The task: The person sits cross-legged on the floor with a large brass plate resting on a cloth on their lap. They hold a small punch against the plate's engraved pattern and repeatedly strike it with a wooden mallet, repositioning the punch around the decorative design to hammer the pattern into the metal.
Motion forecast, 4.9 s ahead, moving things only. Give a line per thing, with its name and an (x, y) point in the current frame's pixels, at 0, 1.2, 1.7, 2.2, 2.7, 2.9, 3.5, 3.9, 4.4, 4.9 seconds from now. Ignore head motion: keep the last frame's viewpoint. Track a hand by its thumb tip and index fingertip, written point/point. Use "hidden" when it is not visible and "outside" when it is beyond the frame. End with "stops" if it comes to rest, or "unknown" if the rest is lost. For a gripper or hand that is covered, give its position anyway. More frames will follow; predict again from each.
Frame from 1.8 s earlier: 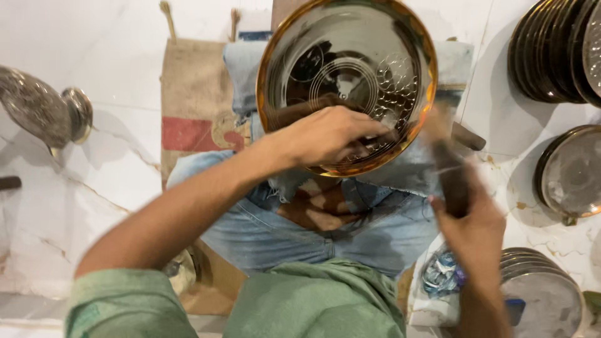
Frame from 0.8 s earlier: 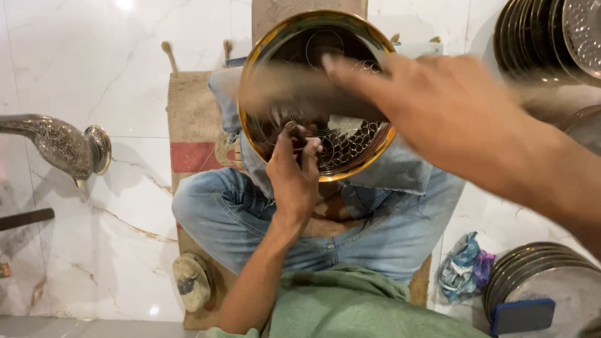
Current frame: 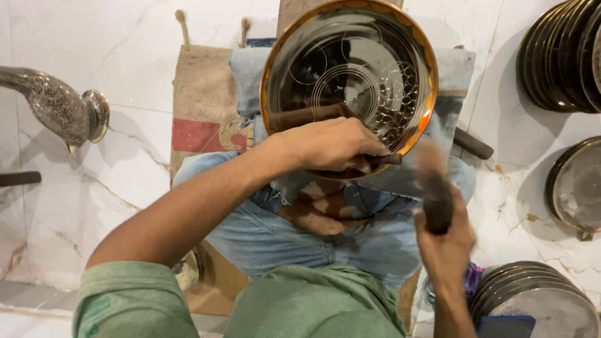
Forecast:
small metal punch: (380, 160) (358, 125) (314, 136) (320, 133) (365, 126) (380, 135) (372, 133) (392, 137) (368, 120) (314, 142)
long wooden mallet stick: (435, 191) (450, 127) (445, 79) (372, 88) (442, 115) (475, 146) (457, 196) (519, 199) (492, 126) (383, 114)
left hand: (366, 173)/(389, 157) (356, 141)/(371, 117) (334, 139)/(315, 127) (338, 135)/(325, 122) (356, 143)/(375, 115) (374, 152)/(389, 126) (377, 150)/(398, 125) (374, 152)/(404, 129) (362, 135)/(381, 108) (334, 138)/(322, 128)
right hand: (416, 209)/(453, 192) (462, 165)/(478, 107) (402, 134)/(444, 52) (416, 114)/(372, 30) (460, 156)/(480, 97) (445, 179)/(491, 135) (427, 217)/(475, 199) (471, 205)/(539, 193) (466, 171)/(499, 117) (458, 148)/(405, 92)

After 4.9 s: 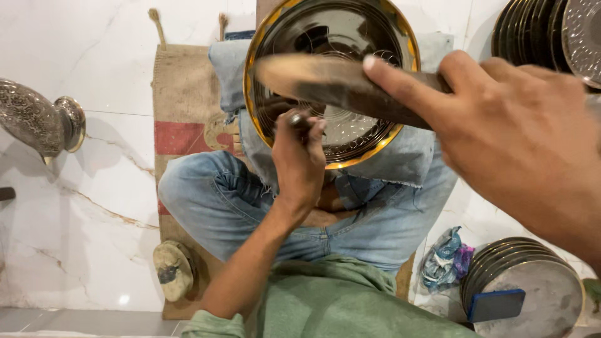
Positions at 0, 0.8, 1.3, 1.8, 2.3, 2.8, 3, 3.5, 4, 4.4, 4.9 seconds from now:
small metal punch: (300, 127) (305, 116) (343, 104) (374, 99) (380, 118) (322, 106) (303, 128) (297, 121) (328, 103) (353, 103) (347, 92)
long wooden mallet stick: (366, 89) (345, 75) (424, 80) (507, 134) (442, 147) (396, 88) (354, 102) (314, 58) (390, 78) (437, 77) (519, 122)
left hand: (320, 121)/(308, 112) (325, 119)/(314, 118) (351, 119)/(350, 98) (372, 120)/(385, 89) (365, 130)/(397, 108) (332, 112)/(322, 90) (320, 121)/(306, 112) (322, 117)/(304, 114) (338, 111)/(328, 100) (354, 121)/(356, 94) (353, 112)/(355, 76)
right hand: (441, 118)/(387, 64) (440, 95)/(367, 41) (447, 120)/(447, 48) (443, 170)/(504, 138) (430, 171)/(480, 146) (460, 118)/(408, 53) (430, 115)/(356, 66) (373, 98)/(336, 6) (455, 107)/(416, 45) (467, 125)/(468, 76) (466, 130)/(483, 123)

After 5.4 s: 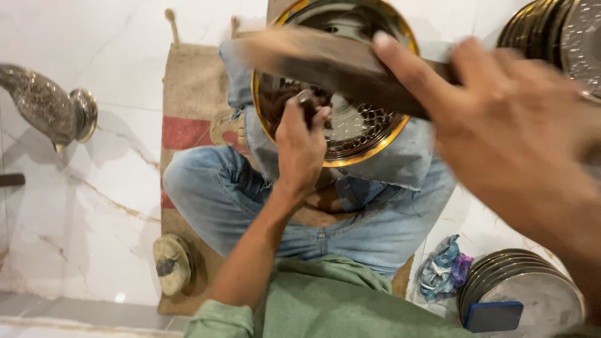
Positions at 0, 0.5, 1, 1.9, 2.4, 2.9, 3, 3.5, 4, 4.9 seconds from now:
small metal punch: (309, 104) (277, 96) (280, 97) (349, 98) (362, 104) (373, 117) (375, 121) (361, 80) (388, 98) (371, 92)
long wooden mallet stick: (352, 73) (431, 104) (526, 150) (421, 81) (470, 73) (461, 120) (456, 139) (521, 202) (502, 134) (451, 119)
left hand: (324, 110)/(312, 97) (297, 91)/(284, 87) (309, 106)/(289, 87) (356, 112)/(353, 82) (364, 124)/(366, 95) (367, 137)/(379, 107) (366, 140)/(380, 113) (364, 95)/(371, 60) (373, 115)/(398, 84) (361, 108)/(374, 81)
right hand: (441, 109)/(383, 43) (382, 141)/(435, 109) (458, 156)/(513, 145) (460, 106)/(456, 36) (460, 121)/(470, 56) (453, 163)/(473, 121) (448, 163)/(482, 130) (481, 179)/(569, 178) (470, 162)/(536, 122) (476, 170)/(480, 115)

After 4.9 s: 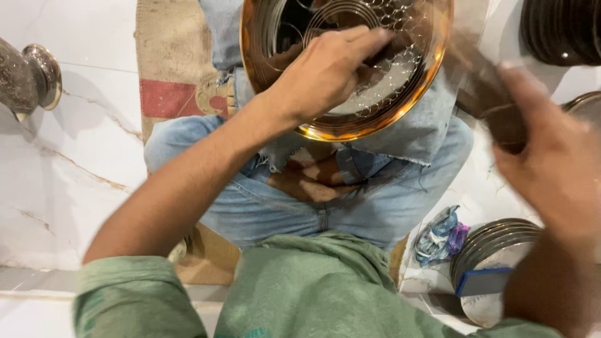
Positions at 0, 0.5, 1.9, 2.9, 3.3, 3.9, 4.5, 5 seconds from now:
small metal punch: (389, 49) (320, 45) (387, 74) (373, 51) (384, 61) (387, 105) (352, 50) (313, 60)
long wooden mallet stick: (479, 84) (474, 42) (485, 122) (530, 64) (510, 77) (455, 150) (432, 50) (416, 43)
left hand: (375, 70)/(394, 34) (350, 57)/(340, 27) (373, 85)/(407, 63) (371, 79)/(381, 35) (372, 83)/(396, 43) (368, 112)/(403, 100) (354, 70)/(362, 31) (330, 71)/(324, 52)
right hand: (499, 144)/(517, 81) (507, 102)/(509, 27) (452, 152)/(499, 116) (439, 104)/(463, 90) (479, 110)/(533, 33) (411, 168)/(425, 163) (475, 111)/(461, 37) (477, 99)/(453, 28)

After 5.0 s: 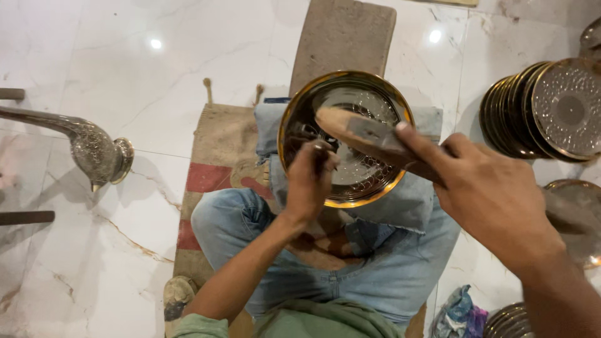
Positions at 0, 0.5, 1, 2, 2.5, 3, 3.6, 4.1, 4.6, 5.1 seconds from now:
small metal punch: (320, 155) (349, 149) (366, 154) (372, 168) (340, 162) (366, 160) (380, 177) (381, 197) (357, 167) (316, 180)
long wooden mallet stick: (390, 146) (512, 175) (431, 158) (461, 178) (389, 147) (472, 156) (474, 199) (450, 256) (424, 180) (354, 150)
left hand: (333, 163)/(328, 150) (359, 165)/(354, 140) (369, 170)/(375, 144) (360, 180)/(382, 158) (348, 174)/(342, 157) (367, 176)/(372, 144) (371, 188)/(390, 169) (364, 202)/(391, 196) (349, 176)/(359, 157) (331, 179)/(317, 171)
right hand: (439, 182)/(412, 137) (440, 189)/(485, 176) (452, 186)/(445, 137) (437, 207)/(475, 167) (435, 175)/(398, 123) (428, 181)/(494, 134) (428, 230)/(458, 203) (404, 264)/(427, 253) (449, 215)/(446, 171) (412, 160)/(360, 133)

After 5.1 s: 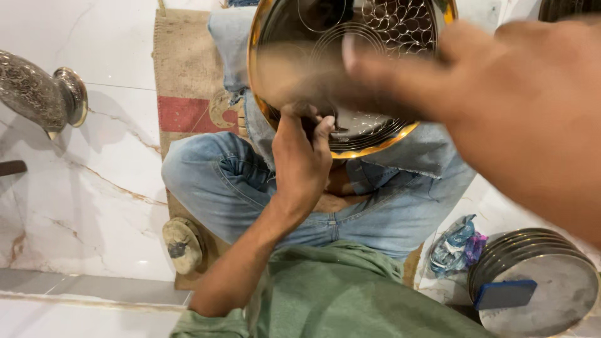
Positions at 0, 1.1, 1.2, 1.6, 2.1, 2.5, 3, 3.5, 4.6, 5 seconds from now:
small metal punch: (308, 122) (333, 89) (331, 89) (350, 89) (390, 126) (342, 86) (319, 97) (323, 108) (363, 98) (328, 95)
long wooden mallet stick: (362, 83) (547, 120) (556, 67) (473, 61) (510, 163) (491, 114) (390, 49) (394, 83) (511, 111) (413, 85)
left hand: (328, 120)/(309, 109) (347, 109)/(334, 72) (345, 108)/(331, 74) (352, 113)/(354, 77) (367, 136)/(406, 114) (350, 110)/(349, 68) (332, 110)/(321, 81) (338, 113)/(327, 86) (354, 119)/(370, 82) (333, 113)/(333, 80)
right hand: (455, 98)/(373, 53) (458, 122)/(500, 103) (479, 112)/(526, 80) (463, 123)/(472, 57) (438, 178)/(477, 160) (451, 164)/(518, 122) (446, 95)/(425, 25) (449, 107)/(418, 26) (458, 135)/(554, 85) (445, 107)/(455, 40)

